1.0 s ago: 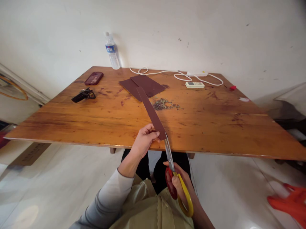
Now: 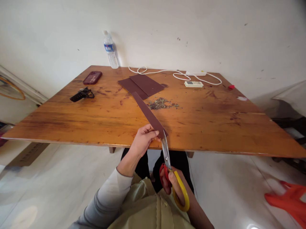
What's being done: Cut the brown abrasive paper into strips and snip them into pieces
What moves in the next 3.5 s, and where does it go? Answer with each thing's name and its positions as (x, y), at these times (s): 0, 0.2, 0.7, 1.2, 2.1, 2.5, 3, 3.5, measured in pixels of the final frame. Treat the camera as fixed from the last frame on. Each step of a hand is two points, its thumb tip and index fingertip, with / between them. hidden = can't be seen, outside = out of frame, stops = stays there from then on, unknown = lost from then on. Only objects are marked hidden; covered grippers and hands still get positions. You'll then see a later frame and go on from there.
brown abrasive paper strip: (149, 115) (147, 115) (147, 119) (149, 124) (148, 129) (150, 131) (149, 133) (149, 134)
scissors with red and yellow handles: (169, 167) (169, 166) (172, 169) (176, 170) (177, 169) (177, 169) (178, 167) hidden
left hand: (163, 132)/(158, 134) (161, 131)/(155, 133) (163, 131)/(158, 131) (170, 133)/(163, 135) (174, 135)/(169, 138) (177, 135)/(172, 141) stops
right hand: (169, 169)/(161, 179) (170, 171)/(161, 179) (173, 174)/(162, 180) (182, 180)/(163, 179) (187, 183)/(163, 177) (189, 184)/(163, 174) (191, 184)/(162, 175) unknown

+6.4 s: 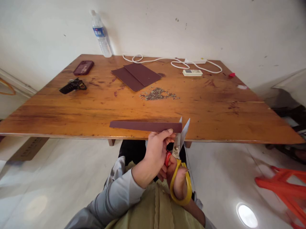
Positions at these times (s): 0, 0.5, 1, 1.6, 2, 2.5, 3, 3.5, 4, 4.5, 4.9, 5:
brown abrasive paper strip: (146, 126) (146, 124) (147, 123) (146, 121) (145, 120) (144, 120) (144, 118) (142, 116) (147, 115) (149, 109) (152, 106) (152, 105)
scissors with red and yellow handles: hidden (176, 155) (175, 156) (175, 156) (175, 156) (175, 156) (174, 157) (174, 158) (173, 160) (172, 163) stops
left hand: (175, 130)/(172, 134) (174, 129)/(171, 133) (174, 128)/(171, 133) (172, 126)/(170, 133) (172, 125)/(169, 133) (171, 126)/(168, 131) (172, 125)/(169, 130) (170, 126)/(166, 130) (163, 120)/(160, 128) (162, 121)/(156, 125) (163, 120)/(154, 128) (163, 120)/(154, 129)

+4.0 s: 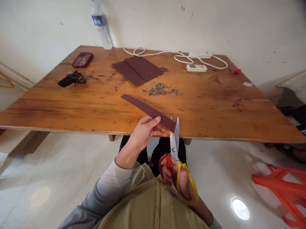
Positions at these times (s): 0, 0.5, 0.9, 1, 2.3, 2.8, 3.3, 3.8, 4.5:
brown abrasive paper strip: (149, 110) (151, 104) (154, 101) (154, 100) (176, 102) (182, 106) (172, 99) (146, 106) (145, 118)
scissors with red and yellow handles: (175, 156) (173, 160) (171, 160) (171, 160) (168, 169) (168, 169) (170, 168) (172, 160) (174, 154)
left hand: (166, 116)/(161, 124) (165, 117)/(158, 121) (165, 116)/(156, 124) (165, 116)/(156, 125) (171, 122)/(160, 133) (173, 125)/(157, 134) (171, 120)/(158, 129) (161, 115)/(153, 120) (161, 124)/(154, 126)
right hand: (184, 166)/(163, 166) (182, 172)/(162, 172) (182, 173)/(163, 175) (182, 174)/(164, 175) (177, 179)/(164, 183) (177, 181)/(164, 185) (180, 181)/(165, 183) (183, 172)/(163, 173) (189, 164)/(162, 165)

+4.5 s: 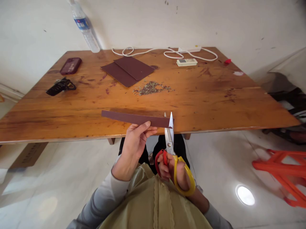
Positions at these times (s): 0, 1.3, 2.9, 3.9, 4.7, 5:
brown abrasive paper strip: (137, 119) (148, 130) (156, 154) (159, 154) (158, 149) (159, 148)
scissors with red and yellow handles: (170, 151) (175, 143) (170, 147) (170, 146) hidden hidden
left hand: (153, 123)/(148, 126) (152, 149)/(154, 154) (164, 134)/(160, 136) (168, 133)/(162, 134) (165, 125)/(161, 127) (165, 124)/(161, 126)
right hand: (184, 160)/(160, 164) (186, 151)/(163, 154) (185, 157)/(160, 158) (160, 145)/(159, 159) unknown

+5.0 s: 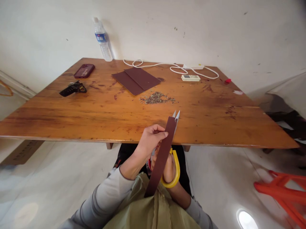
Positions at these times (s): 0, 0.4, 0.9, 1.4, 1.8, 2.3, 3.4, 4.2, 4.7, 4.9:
brown abrasive paper strip: (162, 158) (162, 157) (158, 129) (141, 126) (140, 125) (144, 124) (141, 118) (140, 117) (140, 114) (142, 113)
scissors with red and yellow handles: hidden hidden (178, 146) (178, 152) (174, 152) (174, 156) (172, 159) (172, 162) (171, 164) (170, 164)
left hand: (170, 134)/(165, 136) (170, 133)/(166, 134) (163, 123)/(165, 124) (159, 127)/(163, 125) (157, 123)/(159, 125) (169, 132)/(161, 140) (168, 132)/(163, 132) (167, 132)/(162, 134) (166, 133)/(161, 135) (164, 134)/(160, 132)

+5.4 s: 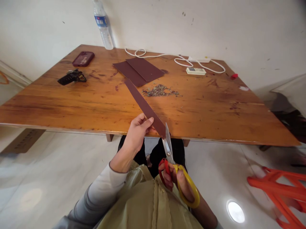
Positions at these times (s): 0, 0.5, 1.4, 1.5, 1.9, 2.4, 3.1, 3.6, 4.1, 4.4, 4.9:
brown abrasive paper strip: (146, 108) (148, 103) (157, 101) (157, 102) (157, 108) (161, 107) (167, 109) (167, 111) (173, 114) (178, 115) (180, 116)
scissors with red and yellow handles: (171, 160) (169, 162) (168, 165) (168, 165) (167, 166) (168, 168) (165, 169) stops
left hand: (158, 118)/(154, 121) (159, 119)/(153, 125) (161, 117)/(152, 127) (161, 116)/(151, 127) (161, 118)/(149, 128) (163, 120)/(149, 128) (166, 123)/(155, 131) (166, 123)/(155, 130) (171, 126)/(157, 132) (171, 128)/(156, 132) (172, 130)/(156, 133)
right hand: (179, 169)/(160, 171) (180, 173)/(160, 176) (177, 175)/(161, 181) (178, 175)/(161, 181) (175, 179)/(158, 179) (174, 177)/(160, 184) (171, 178)/(160, 186) (170, 178)/(158, 187) (168, 178)/(157, 189) (170, 179)/(158, 189) (169, 181)/(156, 187)

